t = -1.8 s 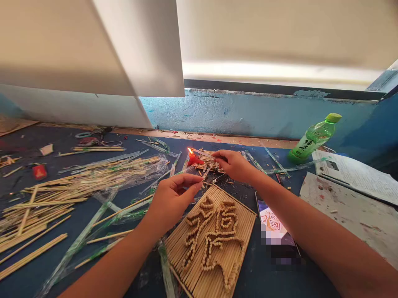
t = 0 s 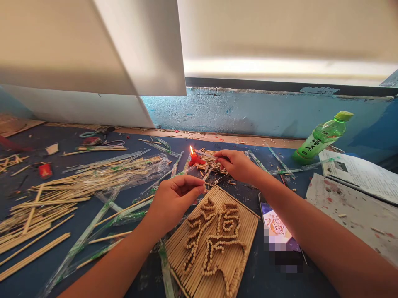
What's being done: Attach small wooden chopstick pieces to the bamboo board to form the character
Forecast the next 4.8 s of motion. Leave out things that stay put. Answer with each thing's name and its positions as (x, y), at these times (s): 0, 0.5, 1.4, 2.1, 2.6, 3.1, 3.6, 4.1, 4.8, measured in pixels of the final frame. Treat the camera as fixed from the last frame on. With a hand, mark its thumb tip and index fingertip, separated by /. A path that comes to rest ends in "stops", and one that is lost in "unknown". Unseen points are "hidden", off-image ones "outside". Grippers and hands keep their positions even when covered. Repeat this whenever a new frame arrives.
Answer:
translucent hot glue stick: (206, 155) (207, 155) (218, 140) (263, 184) (250, 186) (240, 199) (239, 202) (259, 182) (258, 162)
small wooden chopstick piece: (206, 185) (207, 185) (207, 185) (212, 189) (213, 189) (214, 190) (216, 191) (215, 191) (208, 183)
left hand: (209, 188)/(206, 185) (208, 188)/(205, 186) (209, 190)/(205, 186) (215, 194)/(209, 189) (212, 192)/(210, 190) (211, 192)/(211, 194) (215, 193)/(215, 200) (212, 193)/(213, 197) (209, 187)/(207, 191)
right hand: (219, 160)/(212, 161) (219, 160)/(213, 160) (230, 153)/(222, 152) (273, 196)/(267, 192) (264, 198)/(259, 202) (259, 214)/(251, 218) (255, 216)/(249, 221) (271, 198)/(263, 200) (262, 176)/(260, 177)

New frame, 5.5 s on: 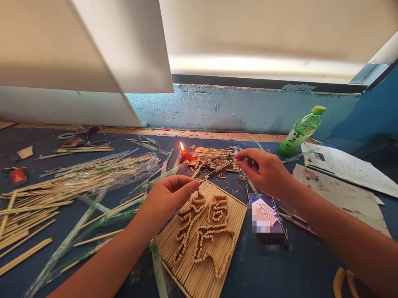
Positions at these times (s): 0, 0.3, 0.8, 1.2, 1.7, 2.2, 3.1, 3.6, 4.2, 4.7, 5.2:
small wooden chopstick piece: (201, 181) (199, 181) (200, 181) (220, 191) (226, 197) (225, 197) (207, 245) (206, 245) stops
right hand: (240, 164)/(236, 161) (205, 184)/(200, 184) (202, 182)/(203, 184) (225, 193)/(222, 193) (232, 201)/(229, 198) (230, 201)/(228, 199) (213, 251)/(207, 254) stops

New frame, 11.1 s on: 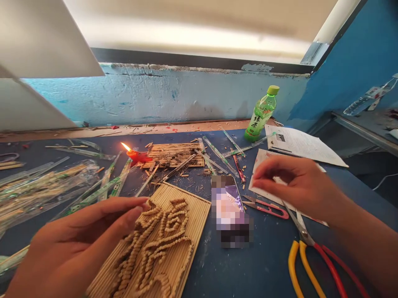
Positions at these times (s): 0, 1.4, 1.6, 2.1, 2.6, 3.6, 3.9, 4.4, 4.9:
translucent hot glue stick: (202, 147) (208, 145) (209, 128) (197, 97) (184, 125) (152, 147) stops
small wooden chopstick piece: (148, 204) (143, 200) (141, 187) (138, 200) (133, 204) (134, 200) (135, 200) (132, 200) (132, 199)
left hand: (137, 209)/(142, 206) (141, 206)/(143, 199) (136, 200)/(138, 192) (136, 203)/(135, 204) (130, 208)/(132, 214) (132, 206)/(141, 204) (132, 205)/(139, 207) (127, 200)/(135, 212) (130, 200)/(133, 207)
right hand: (254, 185)/(255, 182) (209, 153)/(211, 156) (211, 136)/(211, 142) (203, 105)/(198, 111) (185, 130)/(187, 131) (152, 154)/(154, 148) (154, 154)/(155, 148) (155, 156)/(156, 150) (153, 157)/(155, 153)

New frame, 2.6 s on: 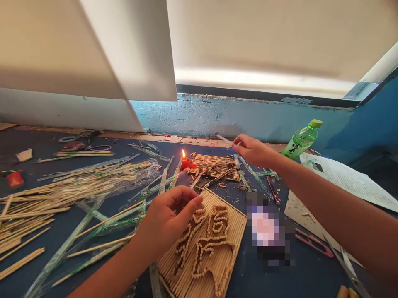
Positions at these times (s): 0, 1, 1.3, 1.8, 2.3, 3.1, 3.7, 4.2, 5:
translucent hot glue stick: (228, 142) (197, 157) (197, 157) (197, 157) (197, 157) (223, 158) (220, 171) (217, 174) (238, 164)
small wooden chopstick piece: (201, 199) (201, 196) (201, 196) (200, 196) (199, 195) (197, 187) (201, 173) (201, 174) (204, 182)
left hand: (202, 201)/(198, 207) (202, 200)/(203, 200) (201, 199)/(201, 202) (200, 195)/(198, 205) (200, 195)/(197, 202) (197, 187)/(196, 193) (202, 173)/(202, 181) (200, 174)/(202, 182) (204, 184)/(202, 182)
right hand: (233, 148)/(234, 148) (203, 162)/(203, 158) (203, 162)/(203, 158) (203, 164)/(202, 159) (202, 165)/(201, 161) (231, 165)/(228, 170) (233, 177)/(229, 180) (229, 180)/(226, 183) (242, 170)/(240, 170)

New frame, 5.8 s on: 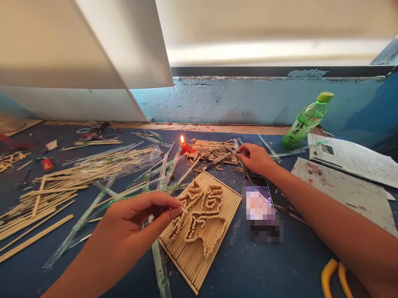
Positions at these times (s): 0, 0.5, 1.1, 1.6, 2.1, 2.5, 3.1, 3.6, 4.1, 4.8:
small wooden chopstick piece: (184, 209) (191, 184) (205, 172) (209, 170) (195, 213) (192, 231) (192, 230) (191, 229) stops
left hand: (183, 212)/(182, 208) (189, 189)/(186, 185) (202, 176)/(205, 175) (205, 178)/(212, 173) (188, 168)/(188, 167) (187, 169)/(187, 170) stops
right hand: (237, 156)/(238, 152) (220, 158)/(217, 156) (213, 176)/(205, 174) (214, 174)/(208, 172) (204, 215)/(198, 217) (200, 230)/(197, 235) (197, 231)/(197, 235) (196, 231)/(196, 236) (197, 230)/(194, 233) (196, 229)/(198, 233)

